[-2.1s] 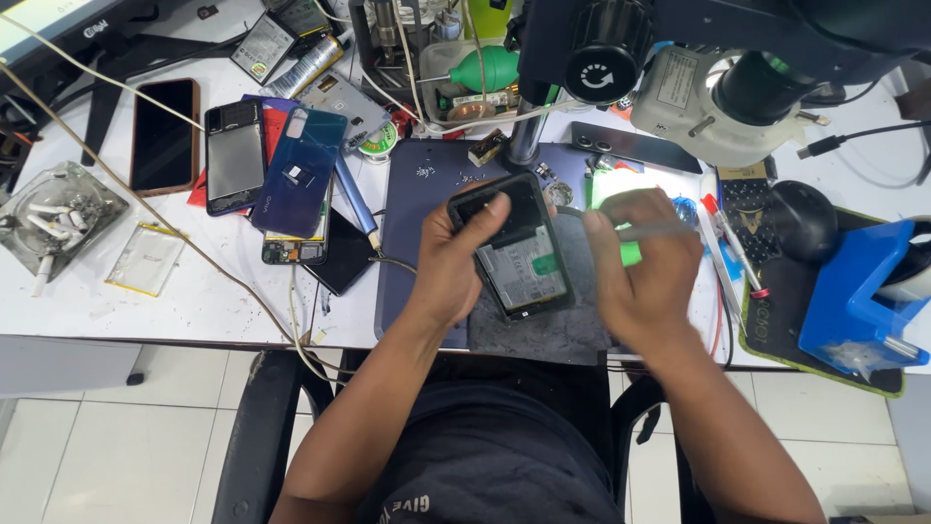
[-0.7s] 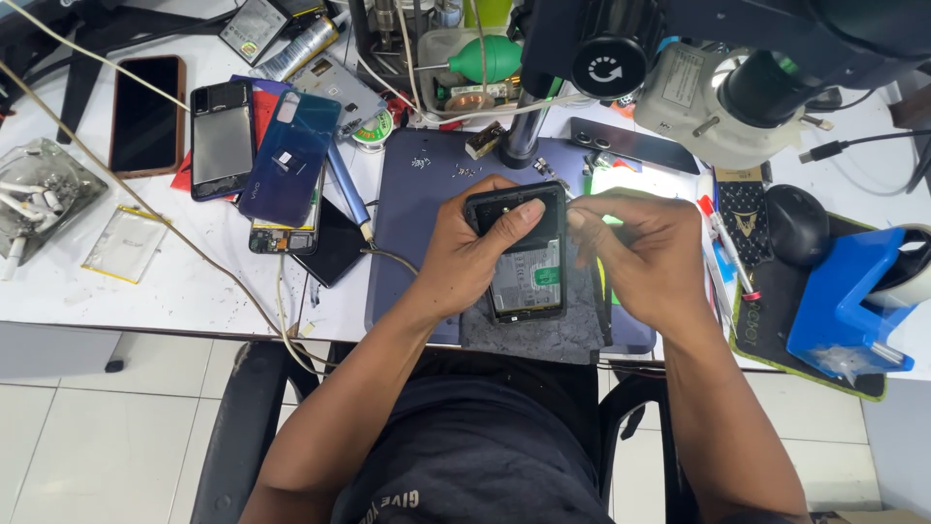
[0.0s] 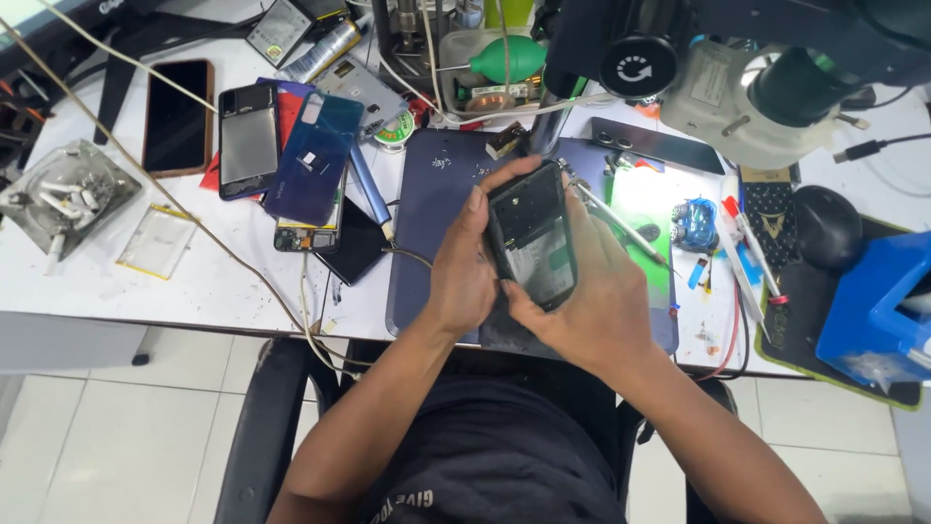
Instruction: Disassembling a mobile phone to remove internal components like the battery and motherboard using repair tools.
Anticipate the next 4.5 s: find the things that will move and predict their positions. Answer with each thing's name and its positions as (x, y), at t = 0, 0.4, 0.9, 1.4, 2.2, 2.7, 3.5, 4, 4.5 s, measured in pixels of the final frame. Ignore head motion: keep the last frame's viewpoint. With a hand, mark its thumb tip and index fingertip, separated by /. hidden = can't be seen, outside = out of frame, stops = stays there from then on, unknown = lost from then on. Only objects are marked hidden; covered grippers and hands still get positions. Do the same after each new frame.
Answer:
opened smartphone with white battery: (532, 237) (537, 232) (509, 246) (515, 255) (525, 278) (523, 272) (531, 252) (540, 245) (537, 246)
silver metal pry tool: (623, 226) (623, 226) (623, 226) (642, 223) (724, 257) (713, 257) (681, 243) (681, 217) (662, 237)
dark plastic phone midframe: (532, 237) (537, 232) (509, 246) (515, 255) (525, 278) (523, 272) (531, 252) (540, 245) (537, 246)
black and silver motherboard cover plate: (525, 204) (529, 199) (486, 203) (488, 215) (503, 240) (504, 233) (520, 203) (533, 199) (526, 200)
left hand: (478, 191)/(535, 169) (478, 199)/(520, 174) (497, 187)/(482, 171) (523, 208)/(503, 185) (535, 237)/(525, 221) (542, 227)/(530, 216) (554, 186)/(539, 171) (487, 181)/(535, 162) (476, 185)/(522, 167)
right hand: (510, 281)/(568, 184) (513, 273)/(569, 193) (608, 225)/(610, 200) (658, 247)/(661, 239) (597, 256)/(602, 243) (593, 248)/(600, 234) (587, 207)/(588, 203) (586, 196)/(591, 191) (591, 201)/(592, 192)

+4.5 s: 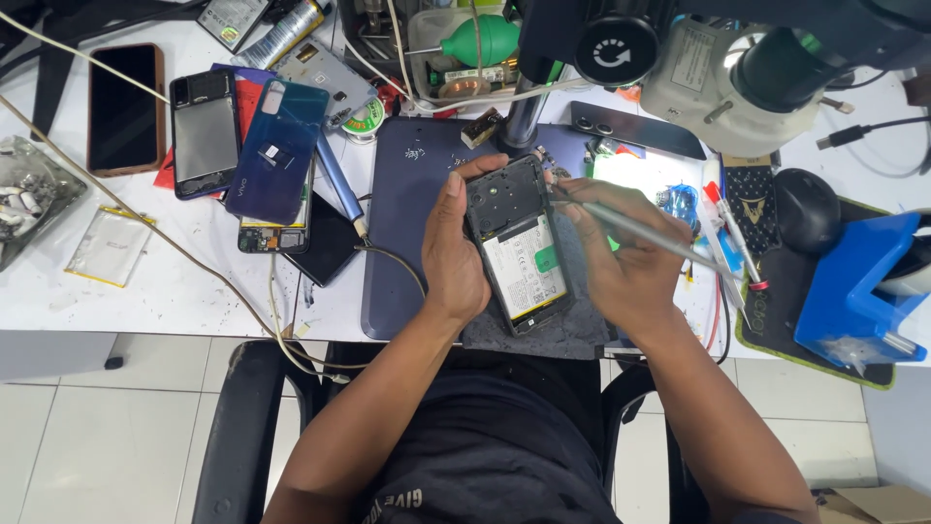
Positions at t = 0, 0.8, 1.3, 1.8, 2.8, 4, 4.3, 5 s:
silver metal pry tool: (647, 234) hidden hidden (604, 221) stops
left hand: (452, 182)/(501, 161) (456, 161)/(514, 139) (449, 160)/(510, 142) (438, 167)/(501, 150) (441, 175)/(506, 157) (440, 177)/(489, 158) (439, 175)/(519, 145) (442, 197)/(520, 153)
right hand: (573, 198)/(574, 188) (527, 226)/(520, 207) (540, 208)/(543, 194) (557, 244)/(550, 241) (563, 247)/(551, 245) (553, 231)/(554, 234) (546, 244)/(546, 240) (558, 200)/(537, 194)

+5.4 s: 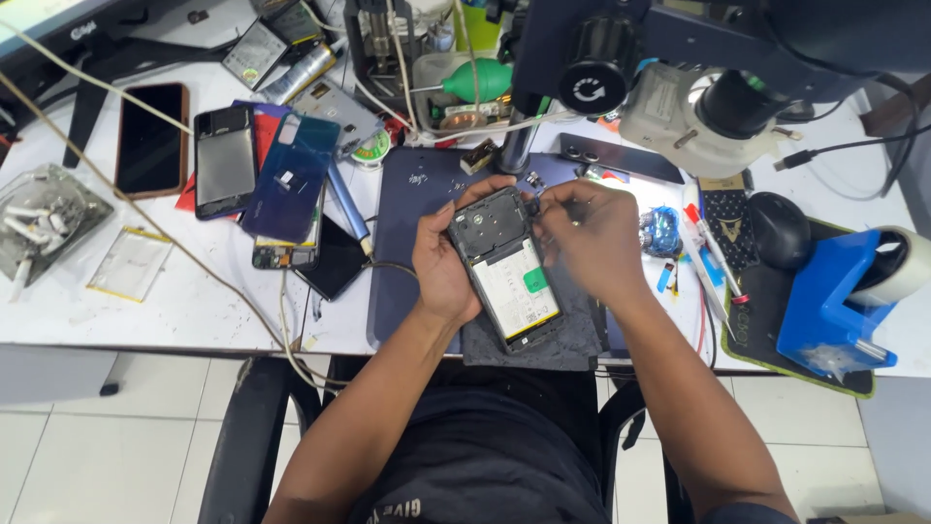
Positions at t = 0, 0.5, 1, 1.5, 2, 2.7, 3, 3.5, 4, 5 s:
opened smartphone with white battery: (506, 268) (497, 266) (404, 240) (364, 308) (467, 345) (476, 357) (472, 356) (472, 358) (470, 360) (461, 364)
small black SIM tray: hidden (550, 209) (535, 227) (520, 245) (506, 263) (506, 263) (506, 263) (505, 256) (505, 257) hidden
dark plastic phone midframe: (506, 268) (497, 267) (404, 240) (361, 307) (472, 343) (481, 348) (475, 343) (474, 348) (471, 352) (460, 360)
black and silver motherboard cover plate: (490, 224) (476, 222) (364, 194) (329, 256) (457, 284) (475, 306) (471, 307) (471, 309) (467, 308) (454, 311)
left hand: (448, 212)/(511, 175) (437, 203)/(497, 173) (312, 178)/(377, 139) (271, 241)/(343, 205) (419, 253)/(490, 245) (437, 273)/(498, 247) (433, 278)/(493, 247) (435, 285)/(492, 250) (432, 287)/(493, 258) (418, 290)/(483, 267)
right hand: (548, 209)/(540, 213) (565, 200)/(570, 205) (507, 237)/(502, 231) (470, 266)/(462, 262) (523, 212)/(525, 199) (527, 208)/(529, 204) (521, 250)/(512, 248) (518, 248)/(510, 245) (514, 257)/(508, 252) (501, 263)/(506, 255)

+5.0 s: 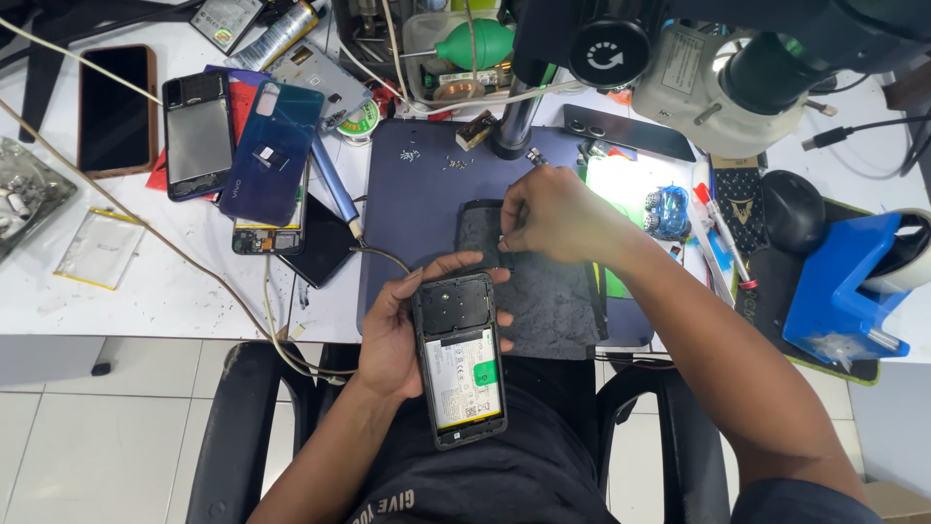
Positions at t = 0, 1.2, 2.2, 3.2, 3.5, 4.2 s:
opened smartphone with white battery: (461, 360) (461, 362) (494, 264) (523, 329) (524, 326) (514, 321)
dark plastic phone midframe: (461, 360) (462, 362) (517, 255) (661, 186) stops
black and silver motherboard cover plate: (454, 303) (455, 307) (470, 220) (512, 261) stops
left hand: (414, 280)/(485, 254) (417, 284)/(488, 264) (417, 193)/(481, 184) (500, 220)/(555, 213) (506, 225)/(549, 224) (488, 214)/(550, 207)
right hand: (503, 248)/(508, 239) (418, 178)/(420, 153) (523, 314)/(557, 235) (516, 289)/(509, 280) (522, 280)/(522, 243) (528, 290)/(533, 243)

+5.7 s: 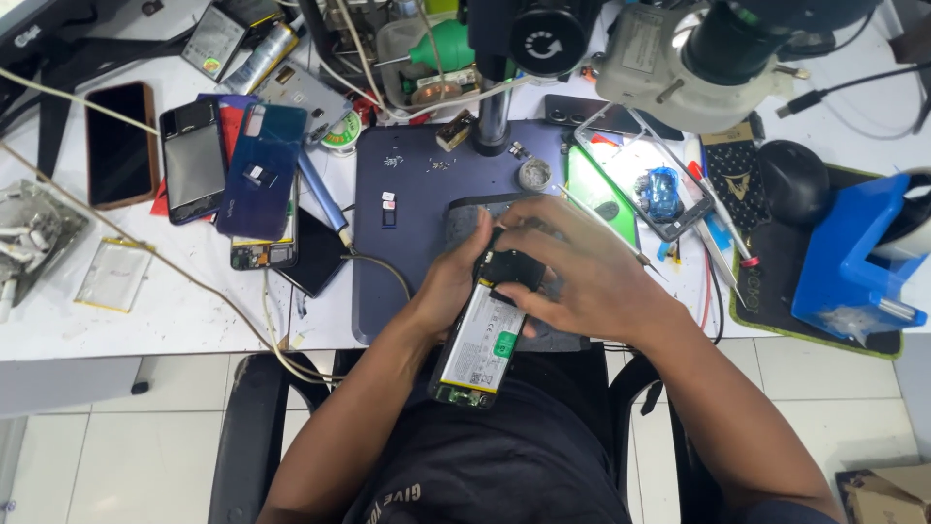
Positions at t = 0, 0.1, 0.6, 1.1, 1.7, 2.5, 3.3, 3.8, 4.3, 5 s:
opened smartphone with white battery: (487, 323) (481, 328) (471, 332) (472, 316) (483, 300) (491, 301) stops
black and silver motherboard cover plate: (514, 269) (513, 274) (519, 277) (558, 228) (603, 171) stops
left hand: (475, 226)/(543, 240) (477, 214)/(547, 264) (474, 201)/(534, 244) (484, 190)/(536, 224) (468, 202)/(531, 212) (470, 208)/(527, 209) (460, 209)/(515, 207) (471, 212)/(522, 207) (438, 208)/(506, 196) (450, 211)/(512, 199)
right hand: (504, 280)/(494, 242) (505, 287)/(489, 249) (509, 307)/(499, 264) (528, 279)/(504, 262) (529, 272)/(535, 265) (519, 293)/(531, 272) (503, 296)/(511, 259) (498, 304)/(499, 268) (520, 292)/(523, 261) (527, 286)/(524, 267)

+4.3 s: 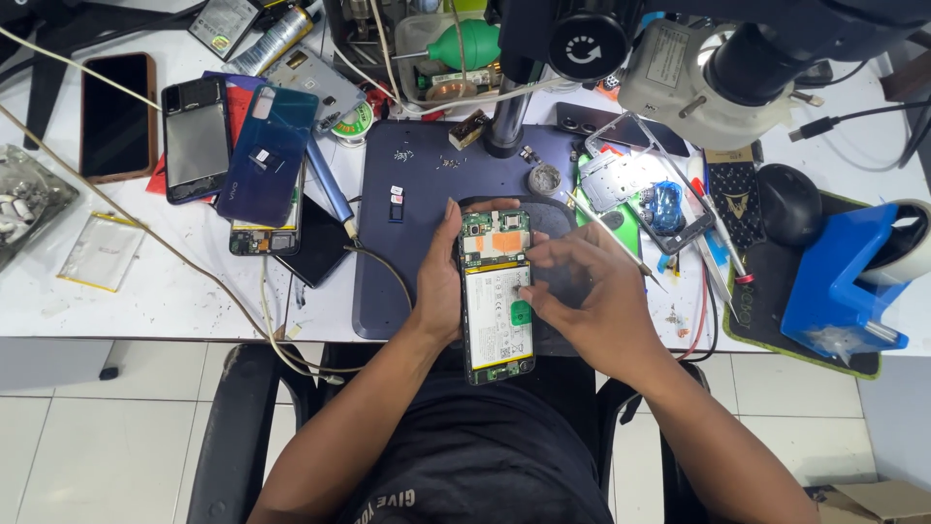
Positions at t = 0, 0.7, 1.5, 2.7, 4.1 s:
silver metal pry tool: (614, 242) (614, 242) (614, 242) (614, 242) (698, 240)
left hand: (452, 203)/(520, 196) (465, 206)/(526, 199) (459, 213)/(508, 203) (450, 206)/(509, 198) (457, 213)/(541, 222)
right hand: (527, 292)/(532, 261) (534, 287)/(531, 268) (541, 291)/(531, 262) (532, 272)/(523, 253) (594, 227)/(599, 230)

